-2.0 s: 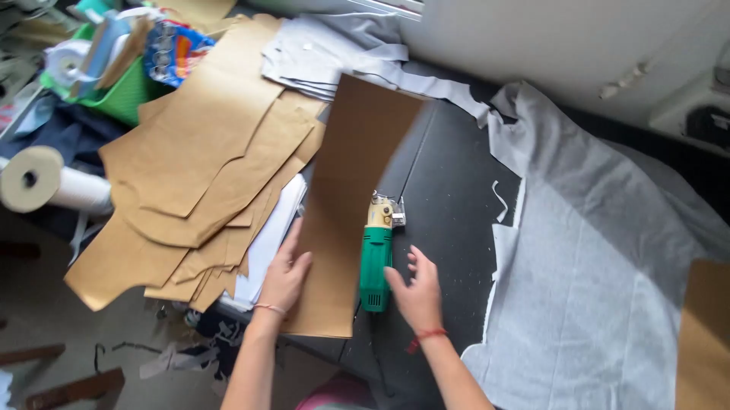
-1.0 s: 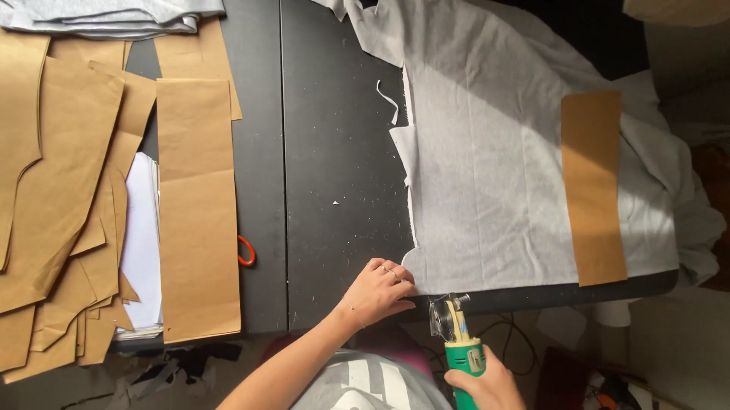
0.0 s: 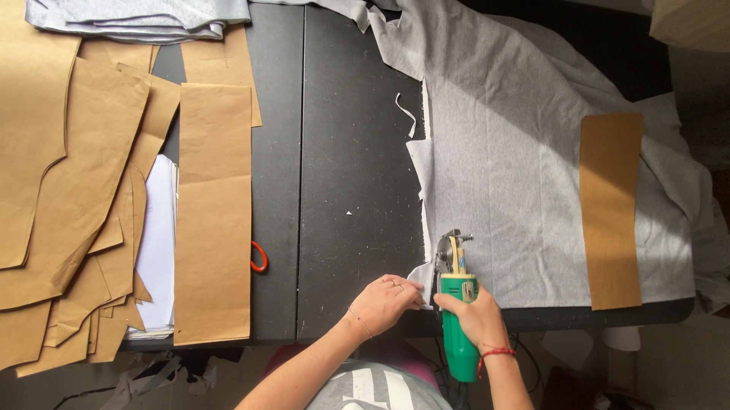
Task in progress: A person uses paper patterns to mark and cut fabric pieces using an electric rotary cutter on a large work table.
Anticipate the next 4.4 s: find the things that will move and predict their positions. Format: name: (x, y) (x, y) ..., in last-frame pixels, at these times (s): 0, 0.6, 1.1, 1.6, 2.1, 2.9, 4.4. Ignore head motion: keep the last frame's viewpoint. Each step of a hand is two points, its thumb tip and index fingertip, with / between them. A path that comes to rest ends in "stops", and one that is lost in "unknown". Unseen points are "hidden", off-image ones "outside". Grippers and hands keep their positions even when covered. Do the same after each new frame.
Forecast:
green electric rotary cutter: (459, 302) (456, 235) (453, 189) (451, 147) (449, 107) (540, 371) (524, 241)
left hand: (420, 304)/(416, 302) (412, 298)/(410, 299) (412, 300)/(410, 302) (413, 298)/(409, 300) (414, 297)/(409, 300) (473, 306)/(480, 304) (473, 314)/(484, 315)
right hand: (436, 297)/(448, 295) (438, 229)/(445, 234) (435, 185)/(446, 191) (433, 144)/(444, 154) (432, 102)/(442, 114) (527, 391)/(532, 377) (505, 235)/(507, 239)

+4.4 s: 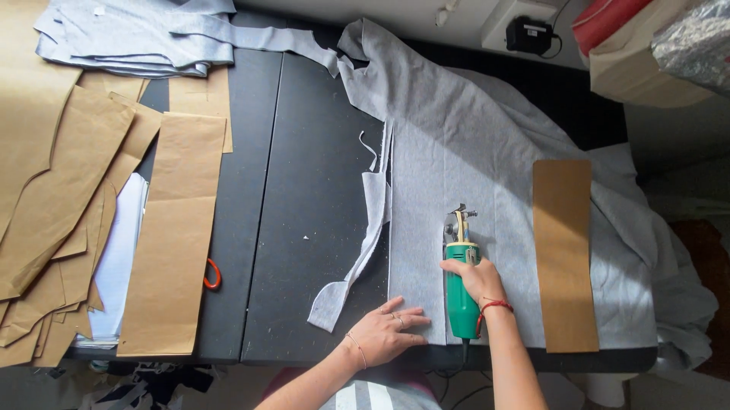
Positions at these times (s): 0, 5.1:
green electric rotary cutter: (461, 270) (498, 325)
rectangular gray fabric piece: (416, 245) (387, 277)
left hand: (413, 341)/(425, 343) (368, 355)/(367, 349)
right hand: (445, 263)/(450, 268) (474, 350)/(491, 328)

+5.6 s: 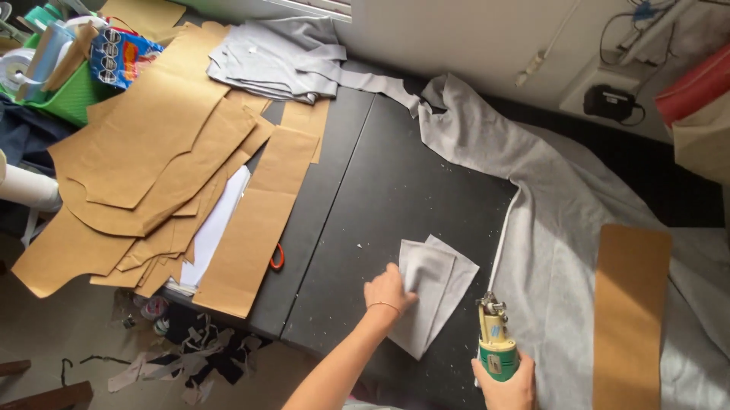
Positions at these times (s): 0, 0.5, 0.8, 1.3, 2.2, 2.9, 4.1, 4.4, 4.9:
green electric rotary cutter: (497, 355) hidden hidden hidden (416, 231) (515, 356) outside outside (583, 367)
rectangular gray fabric piece: (431, 290) (343, 227) (245, 180) (217, 166) (291, 60) (291, 60) hidden hidden hidden
narrow folded gray fabric band: (317, 60) (317, 60) (317, 60) (273, 38) (326, 64) (326, 64) hidden hidden hidden
left hand: (409, 293)/(396, 280) (295, 183)/(305, 174) (196, 142)/(205, 140) (164, 118)/(176, 121) (298, 219)/(307, 204) (441, 278)/(447, 266) (518, 394)/(518, 395) stops
right hand: (473, 363)/(515, 354) (359, 223)/(364, 210) (249, 100)/(246, 95) (268, 45)/(268, 46) (341, 187)/(332, 180) (484, 375)/(509, 354) outside outside (554, 377)/(561, 378)

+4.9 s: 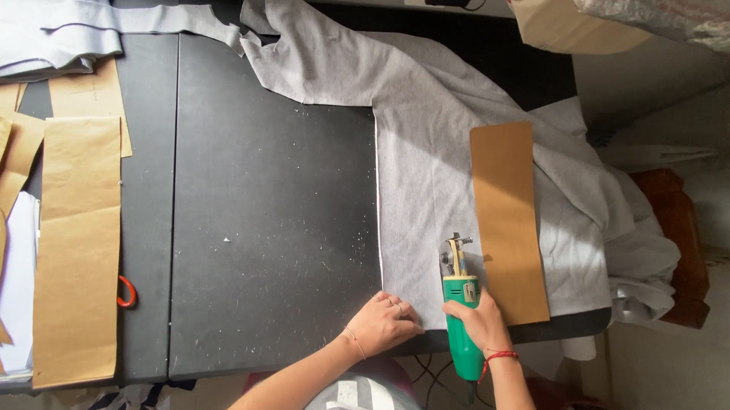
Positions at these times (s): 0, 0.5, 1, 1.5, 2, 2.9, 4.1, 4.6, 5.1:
green electric rotary cutter: (461, 303) (449, 246) (443, 194) (444, 156) (479, 146) (486, 131) (422, 114) (414, 169) (410, 240)
rectangular gray fabric piece: hidden (393, 213) (393, 213) (393, 213) (389, 207) (394, 216) (394, 216) (391, 216) (293, 252)
left hand: (419, 329)/(420, 331) (414, 327)/(414, 329) (413, 330)/(413, 330) (409, 304)/(402, 306) (390, 323)/(393, 315) (408, 198)/(414, 184) (416, 163)/(420, 142) (389, 253)/(375, 253) (278, 286)/(284, 280)
right hand: (447, 307)/(455, 303) (438, 249)/(445, 250) (432, 200)/(439, 204) (431, 156)/(439, 162) (481, 165)/(484, 152) (490, 146)/(478, 135) (429, 129)/(419, 115) (405, 187)/(409, 161) (407, 260)/(427, 231)

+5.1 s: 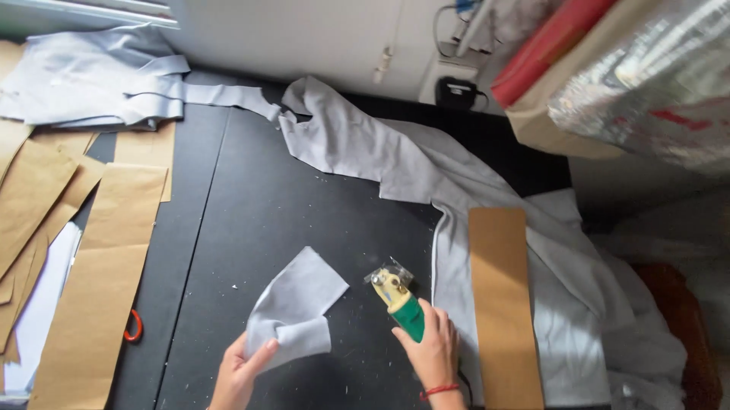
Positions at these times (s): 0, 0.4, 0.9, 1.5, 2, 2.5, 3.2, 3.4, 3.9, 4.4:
narrow brown paper pattern with rounded corners: (503, 307) (497, 305) (497, 304) (498, 261) (498, 261) (498, 271) outside outside outside hidden
rectangular gray fabric piece: (294, 310) (288, 314) (283, 317) (298, 379) (238, 283) (179, 50) hidden hidden hidden hidden
left hand: (275, 343)/(281, 337) (276, 346)/(278, 349) (272, 353)/(277, 350) outside/(276, 396) (198, 266)/(201, 253) (200, 80)/(213, 69) outside outside outside outside
right hand: (401, 330)/(422, 304) (478, 327)/(526, 315) (490, 327)/(526, 320) (311, 377)/(302, 331) (308, 314)/(300, 283) (504, 322)/(541, 318) outside outside outside outside

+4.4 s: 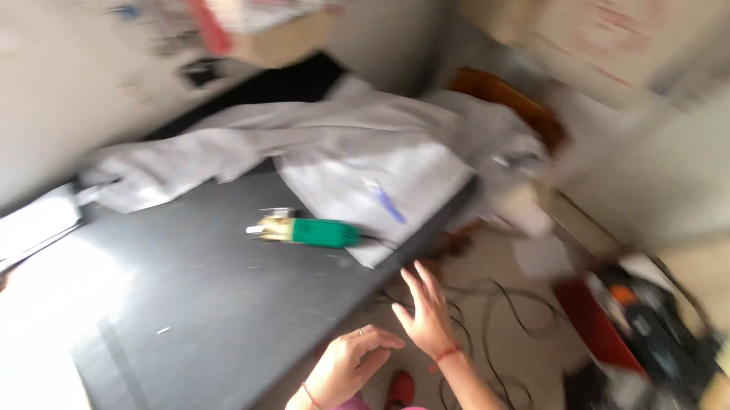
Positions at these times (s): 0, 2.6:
green electric rotary cutter: (308, 231) (324, 328)
large gray fabric sheet: (359, 165) (319, 190)
left hand: (384, 353)/(400, 349) (127, 341)/(109, 348)
right hand: (399, 308)/(406, 275) (408, 194)/(405, 190)

